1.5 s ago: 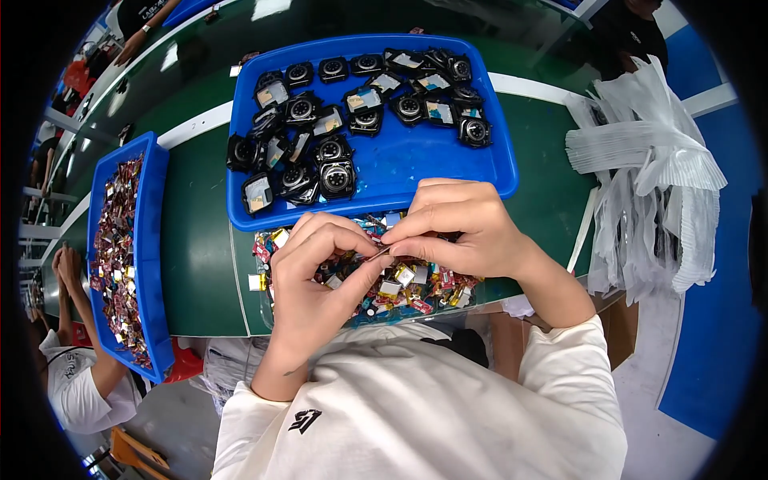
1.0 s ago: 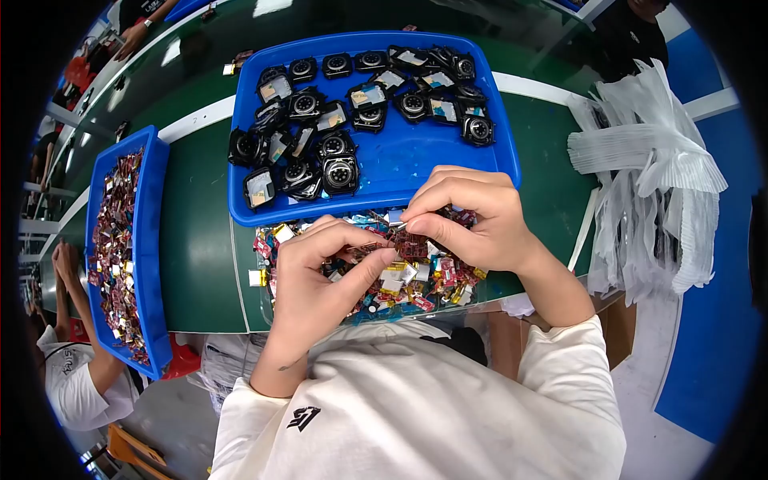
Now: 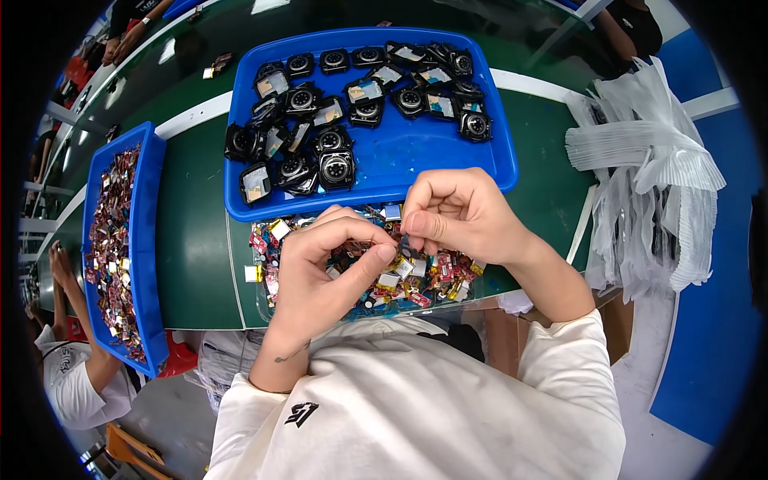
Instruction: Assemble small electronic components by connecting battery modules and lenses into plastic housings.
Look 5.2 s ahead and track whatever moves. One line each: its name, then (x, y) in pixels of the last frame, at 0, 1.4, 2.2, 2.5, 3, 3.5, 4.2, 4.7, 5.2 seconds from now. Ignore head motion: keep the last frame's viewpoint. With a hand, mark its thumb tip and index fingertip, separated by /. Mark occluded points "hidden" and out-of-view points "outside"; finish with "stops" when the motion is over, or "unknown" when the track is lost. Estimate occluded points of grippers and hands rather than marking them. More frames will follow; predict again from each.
black watch housing: (475, 125) (394, 194) (407, 189) (412, 189) (411, 198) (387, 201) outside (405, 22) (405, 22)
red circuit board with battery: (374, 247) (354, 210) (384, 198) (396, 209) (397, 202) (378, 207) outside (405, 22) (405, 22)
left hand: (388, 249)/(386, 242) (378, 202)/(374, 195) (377, 210)/(369, 198) (392, 228)/(385, 221) (392, 214)/(379, 207) (381, 224)/(362, 211) (321, 229)/(320, 213) (301, 231)/(300, 218) (336, 238)/(330, 224)
right hand: (406, 221)/(412, 230) (404, 207)/(382, 171) (415, 183)/(404, 166) (412, 191)/(409, 172) (409, 212)/(412, 190) (402, 201)/(380, 164) (447, 9)/outside (461, 17)/(459, 7) (399, 224)/(402, 212)

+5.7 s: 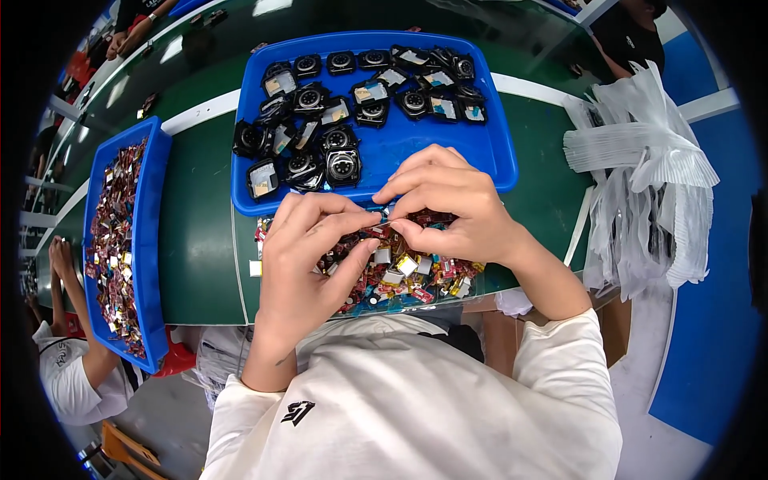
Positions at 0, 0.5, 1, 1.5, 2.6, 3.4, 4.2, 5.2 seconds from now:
black watch housing: (443, 107) (443, 107) (443, 107) (443, 107) (443, 107) (443, 107) (449, 96) (383, 183)
red circuit board with battery: (382, 223) (378, 237) (369, 232) (361, 232) (369, 228) (313, 236) (314, 235) (340, 202)
left hand: (366, 241)/(370, 217) (376, 239)/(369, 224) (377, 233)/(371, 226) (378, 231)/(374, 222) (382, 228)/(384, 221) (339, 231)/(340, 228) (347, 234)/(343, 228) (364, 201)/(361, 191)
right hand: (406, 225)/(403, 217) (404, 230)/(400, 224) (403, 219)/(396, 206) (408, 220)/(403, 224) (402, 224)/(401, 227) (433, 144)/(408, 119) (461, 81)/(464, 81) (392, 186)/(383, 156)

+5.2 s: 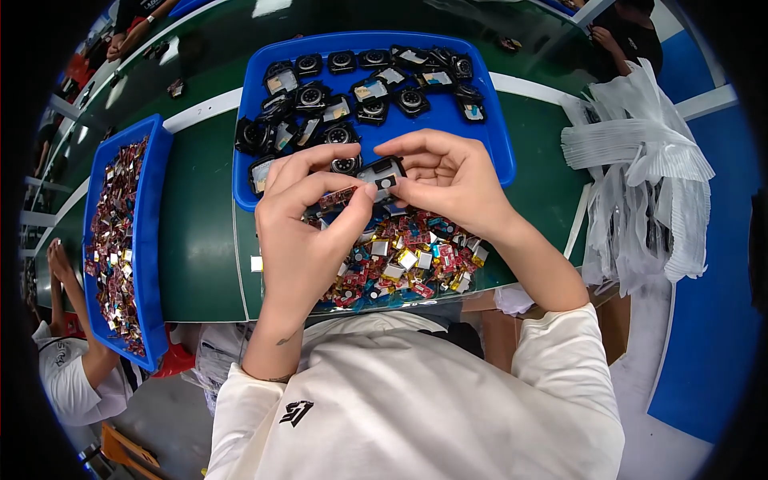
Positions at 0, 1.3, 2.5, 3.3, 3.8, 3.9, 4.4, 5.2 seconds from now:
black watch housing: (383, 178) (384, 189) (407, 178) (449, 57) (535, 61) (532, 61) (523, 54) (523, 54)
red circuit board with battery: (340, 197) (353, 203) (404, 185) (447, 60) (535, 61) (532, 61) (523, 54) (523, 54)
left hand: (364, 195)/(361, 186) (365, 193)/(360, 189) (375, 208)/(374, 201) (356, 224)/(339, 209) (307, 218)/(311, 226) (308, 216)/(315, 236) (355, 227)/(347, 211) (391, 227)/(387, 218)
right hand: (391, 181)/(382, 152) (387, 186)/(381, 171) (398, 189)/(398, 172) (460, 69)/(453, 55) (540, 59)/(544, 66) (535, 55)/(539, 62) (432, 229)/(427, 218) (420, 213)/(414, 198)

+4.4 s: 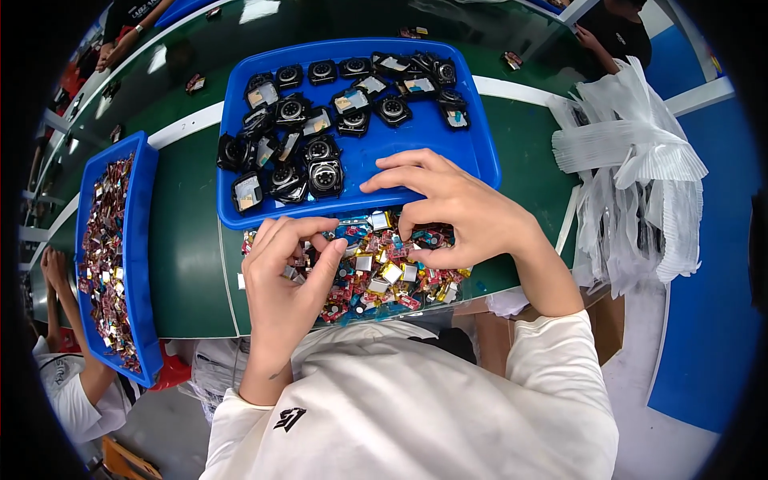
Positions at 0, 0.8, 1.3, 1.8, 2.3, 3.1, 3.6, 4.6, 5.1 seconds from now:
red circuit board with battery: hidden (379, 234) (386, 212) (358, 206) (367, 226) (375, 234) (365, 255) (328, 221) (333, 226)
black watch housing: hidden hidden hidden hidden hidden hidden hidden (404, 141) (375, 172)
black watch housing: (392, 110) (392, 110) (392, 110) (392, 110) (392, 110) (392, 110) (392, 110) (403, 166) (404, 165)
black watch housing: (391, 64) (391, 64) (391, 64) (391, 64) (391, 64) (391, 64) (391, 64) (429, 122) (436, 124)
left hand: (339, 243)/(332, 227) (376, 241)/(371, 233) (361, 237)/(383, 219) (359, 231)/(366, 220) (353, 234)/(352, 221) (377, 243)/(372, 232) (387, 260)/(383, 256) (310, 228)/(317, 228) (358, 229)/(357, 223)
right hand: (418, 241)/(412, 231) (405, 227)/(398, 212) (393, 253)/(377, 182) (399, 221)/(382, 194) (403, 222)/(390, 195) (405, 221)/(405, 218) (406, 231)/(409, 226) (414, 148)/(408, 105) (408, 168)/(399, 144)

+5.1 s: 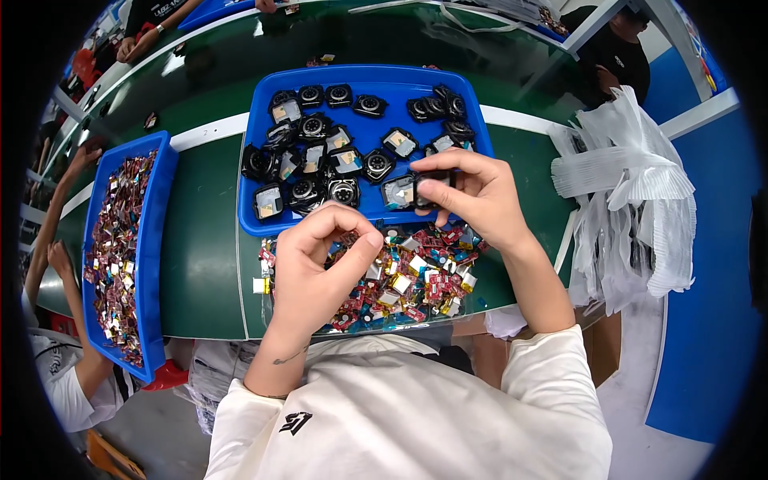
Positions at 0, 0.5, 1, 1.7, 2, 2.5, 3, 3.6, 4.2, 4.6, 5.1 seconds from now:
black watch housing: (432, 186) (405, 216) (401, 220) (422, 209) (418, 214) (418, 222) (457, 87) (480, 78) stops
red circuit board with battery: (350, 238) (368, 232) (364, 233) (401, 219) (400, 223) (404, 227) (453, 81) (480, 78) stops
left hand: (375, 241)/(374, 235) (381, 222)/(379, 221) (378, 221)/(374, 221) (386, 238)/(381, 236) (386, 238)/(386, 236) (390, 239)/(380, 225) (364, 238)/(355, 219) (345, 239)/(344, 234) (371, 255)/(369, 216) (380, 262)/(377, 244) (383, 257)/(375, 247)
right hand: (422, 189)/(414, 166) (394, 233)/(379, 199) (397, 224)/(378, 199) (409, 210)/(403, 192) (408, 221)/(405, 206) (408, 232)/(404, 210) (467, 81)/(463, 78) (505, 72)/(507, 71) (401, 237)/(396, 227) (400, 247)/(398, 229) (403, 245)/(402, 231)

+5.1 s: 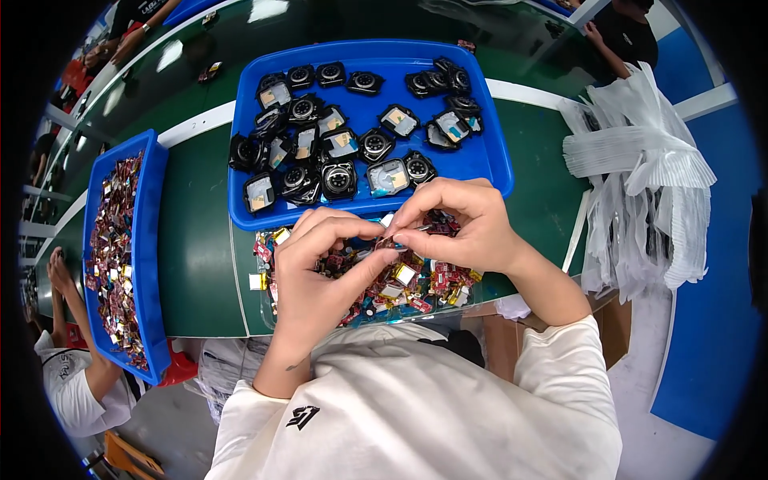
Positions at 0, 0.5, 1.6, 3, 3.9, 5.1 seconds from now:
black watch housing: (388, 178) (388, 178) (388, 178) (381, 204) (382, 202) (405, 215)
red circuit board with battery: (384, 241) (374, 247) (358, 258) (334, 221) (354, 225) (376, 224)
left hand: (382, 247)/(372, 237) (372, 252)/(372, 226) (389, 261)/(386, 253) (359, 212)/(356, 204) (369, 218)/(363, 210) (371, 235)/(367, 227)
right hand: (402, 235)/(401, 219) (400, 236)/(401, 226) (409, 224)/(411, 213) (387, 216)/(368, 185) (389, 204)/(377, 186) (395, 219)/(392, 202)

